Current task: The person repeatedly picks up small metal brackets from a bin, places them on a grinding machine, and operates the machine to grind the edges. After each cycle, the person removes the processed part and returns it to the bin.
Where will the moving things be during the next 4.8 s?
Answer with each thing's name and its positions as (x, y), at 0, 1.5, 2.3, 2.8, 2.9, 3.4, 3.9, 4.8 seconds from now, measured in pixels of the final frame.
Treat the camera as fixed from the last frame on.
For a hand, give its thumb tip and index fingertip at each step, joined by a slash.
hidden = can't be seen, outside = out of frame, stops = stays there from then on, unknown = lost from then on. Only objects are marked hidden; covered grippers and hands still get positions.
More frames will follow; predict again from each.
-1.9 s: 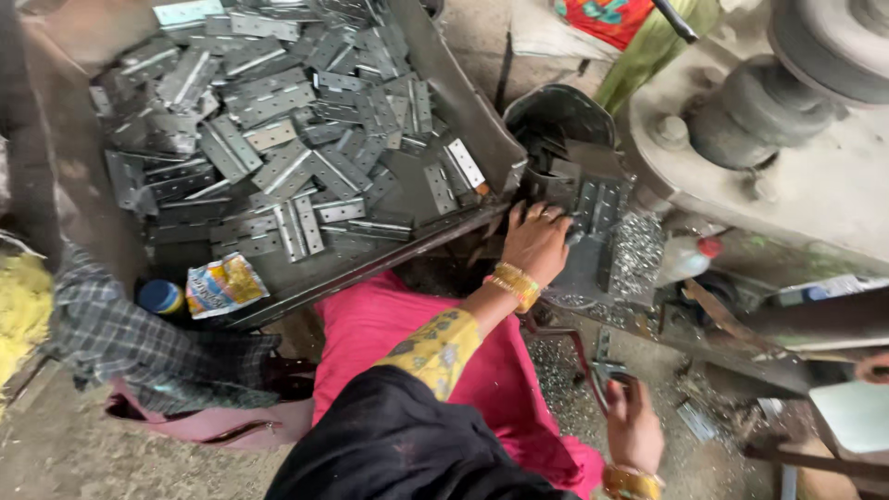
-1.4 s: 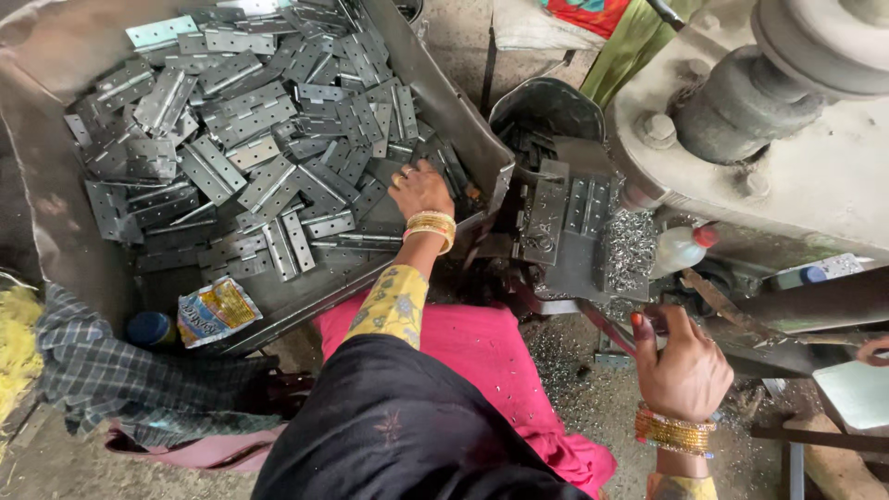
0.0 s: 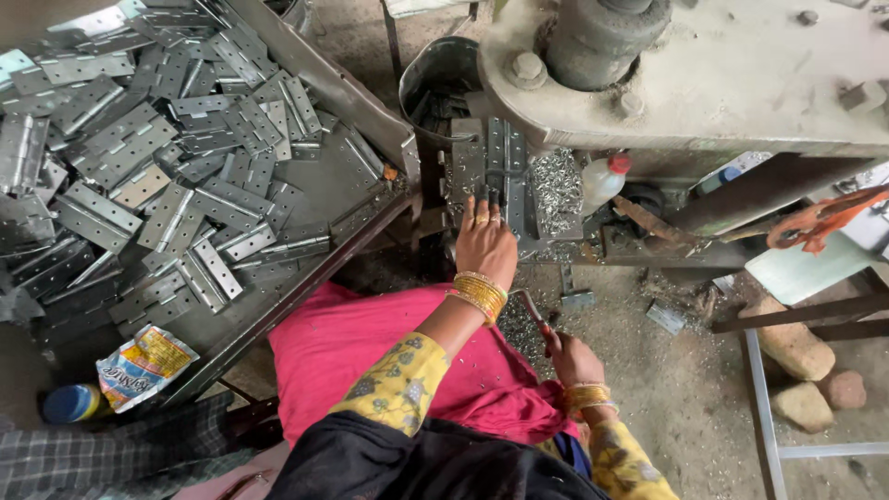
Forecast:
red machine lever: (536, 317) (545, 307) (550, 292) (528, 316) (534, 313) (540, 314) (544, 309) (553, 299)
steel hinge: (506, 203) (508, 189) (502, 222) (497, 200) (500, 196) (503, 185) (501, 159) (503, 168)
left hand: (504, 231)/(496, 223) (509, 220)/(493, 201) (498, 261)/(491, 251) (502, 227)/(494, 206) (501, 226)/(495, 213) (498, 211)/(494, 205) (498, 216)/(496, 201) (389, 192)/(356, 177)
right hand: (544, 326)/(546, 347) (575, 312)/(575, 308) (580, 261)/(584, 263) (552, 321)/(547, 349) (558, 315)/(558, 342) (561, 316)/(566, 344) (570, 321)/(578, 343) (602, 281)/(606, 270)

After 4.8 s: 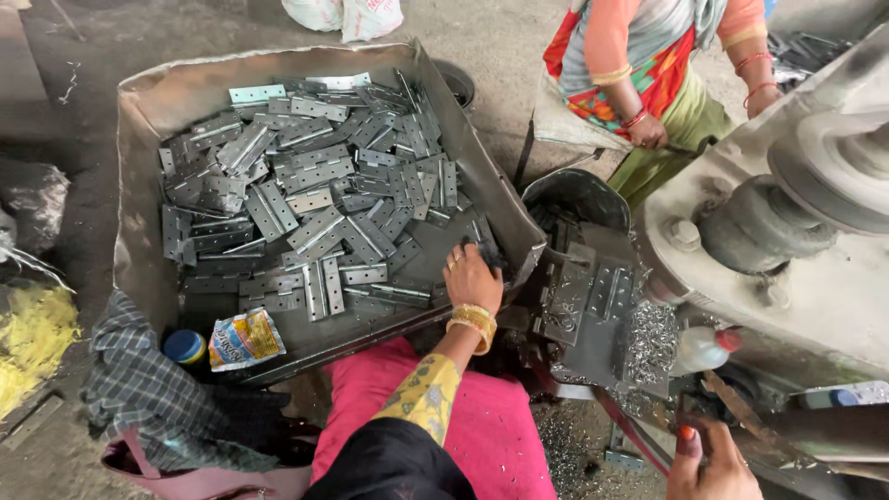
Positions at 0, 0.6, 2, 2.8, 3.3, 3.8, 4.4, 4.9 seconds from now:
red machine lever: (628, 426) (639, 425) (596, 440) (594, 432) (606, 434) (645, 427) (610, 431) (603, 431)
steel hinge: (483, 242) (463, 258) (601, 319) (613, 286) (609, 287) (615, 330) (608, 309) (608, 310)
left hand: (499, 269)/(475, 247) (457, 264)/(458, 245) (594, 336)/(590, 328) (591, 316)/(590, 308) (585, 320)/(587, 307) (626, 352)/(626, 341) (603, 335)/(597, 330) (594, 339)/(595, 324)
right hand: (688, 428)/(692, 418) (694, 409)/(698, 413) (619, 456)/(618, 484) (608, 456)/(607, 476) (636, 450)/(639, 446) (688, 405)/(694, 417) (627, 438)/(630, 454) (622, 449)/(619, 473)

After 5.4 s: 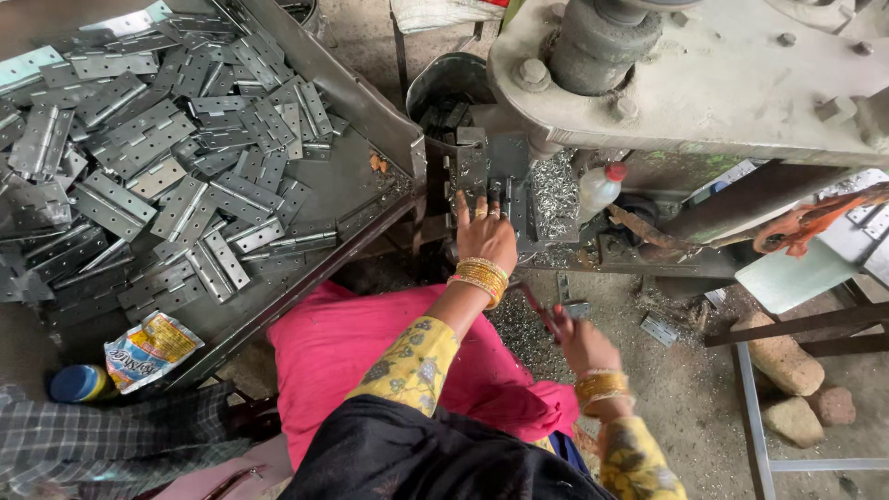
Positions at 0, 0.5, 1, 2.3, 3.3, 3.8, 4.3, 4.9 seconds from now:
red machine lever: (539, 308) (534, 324) (526, 320) (535, 318) (539, 293) hidden hidden (538, 286)
steel hinge: (507, 199) (503, 195) (502, 188) (513, 153) (505, 163) stops
steel hinge: (301, 242) (301, 242) (301, 242) (301, 242) (275, 223) (255, 165) (246, 197) (281, 207)
left hand: (501, 235)/(499, 225) (499, 223)/(497, 216) (494, 217)/(495, 218) (501, 189)/(501, 186) (308, 238)/(308, 229) (287, 223)/(278, 209) (242, 239)/(230, 230) (293, 226)/(285, 206)
right hand: (555, 317)/(562, 341) (553, 323)/(564, 345) (542, 332)/(551, 357) (535, 327)/(541, 354) (581, 299)/(582, 301) unknown

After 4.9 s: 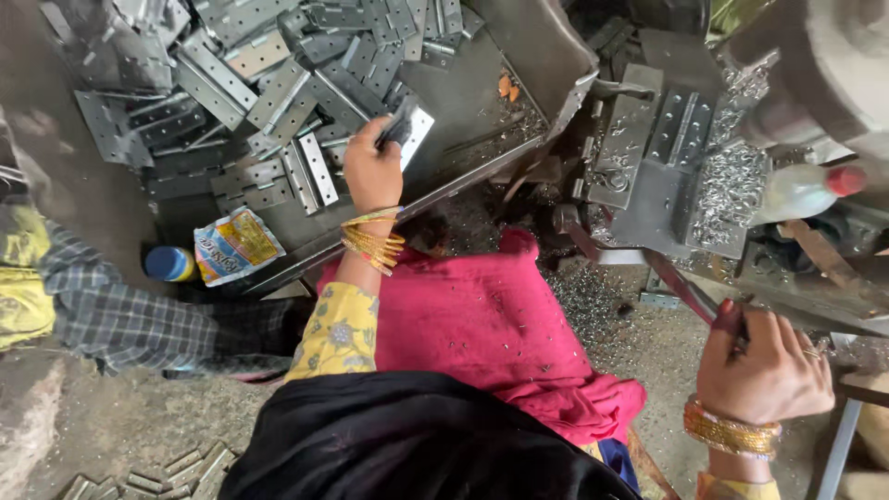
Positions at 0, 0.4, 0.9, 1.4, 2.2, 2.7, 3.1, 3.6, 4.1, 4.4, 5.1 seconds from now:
red machine lever: (683, 289) (694, 308) (670, 294) (645, 307) (645, 302) (639, 309) (640, 302) (678, 319) (678, 321) (673, 308) (635, 303)
steel hinge: (404, 133) (596, 189) (686, 196) (689, 187) (702, 153) (705, 128) (699, 133) (683, 201) (680, 225) (673, 217) (679, 193)
left hand: (392, 146)/(386, 119) (529, 189)/(542, 164) (637, 228)/(629, 226) (640, 217)/(635, 207) (648, 195)/(642, 184) (650, 178)/(653, 158) (650, 171)/(645, 153) (652, 236)/(639, 205) (666, 225)/(655, 218) (633, 246)/(620, 238) (638, 217)/(636, 196)
right hand: (738, 322)/(736, 334) (726, 335)/(732, 343) (678, 333)/(707, 329) (650, 341)/(668, 346) (644, 337)/(657, 344) (643, 338)/(657, 346) (639, 332)/(654, 341) (713, 336)/(730, 320) (716, 325)/(723, 318) (703, 329)/(712, 312) (638, 333)/(644, 337)

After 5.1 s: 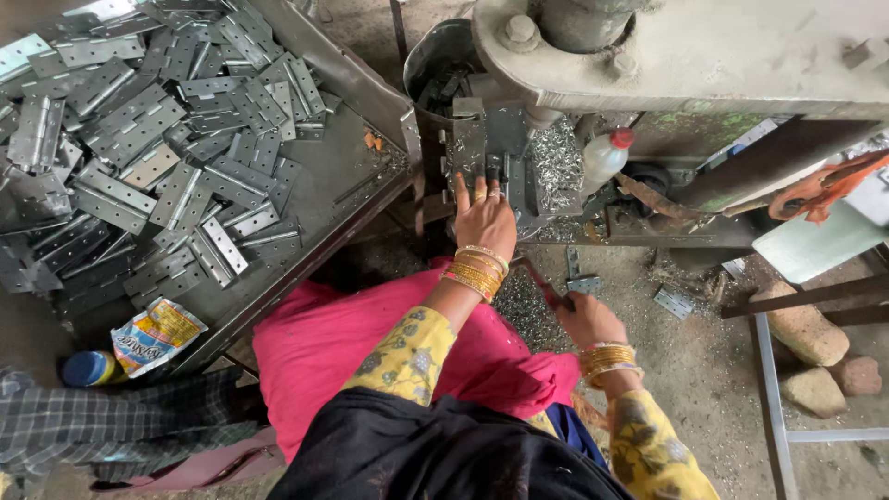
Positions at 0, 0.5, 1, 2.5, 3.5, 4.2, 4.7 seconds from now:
red machine lever: (543, 286) (537, 301) (538, 306) (547, 271) (543, 266) (551, 280) (536, 258)
steel hinge: (504, 181) (500, 161) (506, 145) (490, 148) stops
steel hinge: (271, 243) (271, 243) (271, 243) (222, 240) (280, 218) (270, 228) (487, 196)
left hand: (498, 210)/(497, 197) (497, 198)/(492, 182) (496, 185)/(496, 171) (289, 218)/(251, 205) (306, 235)/(297, 222) (289, 229)/(281, 216) (493, 224)/(493, 203)
right hand: (551, 310)/(561, 314) (539, 322)/(551, 324) (537, 321)/(551, 323) (576, 271)/(592, 280) (577, 262)/(590, 272) (582, 274)/(596, 285) (560, 271)/(572, 268)

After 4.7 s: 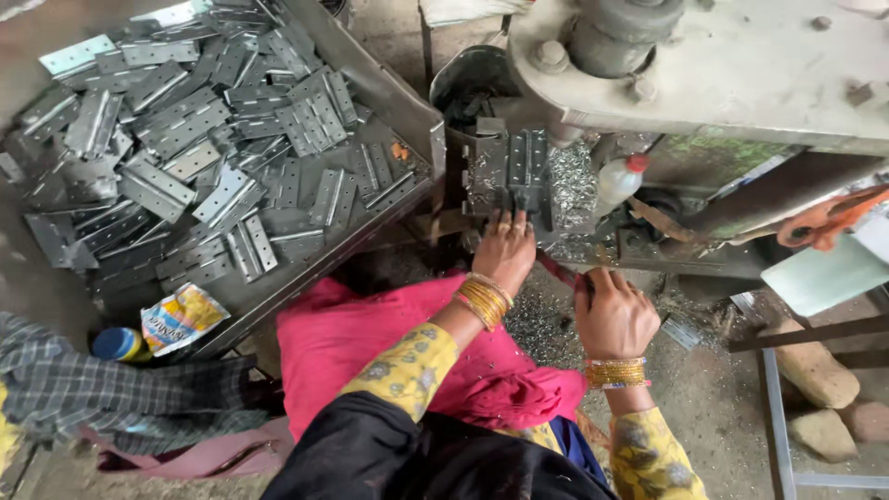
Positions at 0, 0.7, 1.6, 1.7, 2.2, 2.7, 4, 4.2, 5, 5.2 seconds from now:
red machine lever: (558, 271) (560, 317) (558, 320) (560, 307) (556, 327) (573, 300) (555, 320) (556, 319) (551, 326) (565, 321)
steel hinge: (520, 208) (530, 198) (529, 175) (531, 166) (530, 166) (535, 245) (528, 185) (528, 185) (526, 167) (525, 178)
left hand: (519, 238)/(520, 219) (529, 233)/(525, 221) (526, 219)/(523, 207) (525, 213)/(522, 199) (532, 201)/(527, 190) (530, 258)/(530, 242) (528, 217)/(524, 208) (525, 222)/(523, 221) (526, 205)/(525, 189) (457, 209)/(454, 195)
right hand: (581, 285)/(592, 283) (565, 343)/(582, 343) (558, 339)/(572, 347) (562, 339)/(575, 348) (560, 340)/(570, 346) (597, 293)/(603, 287) (557, 333)/(572, 345) (556, 340)/(571, 345) (550, 354)/(563, 353) (586, 330)/(598, 318)

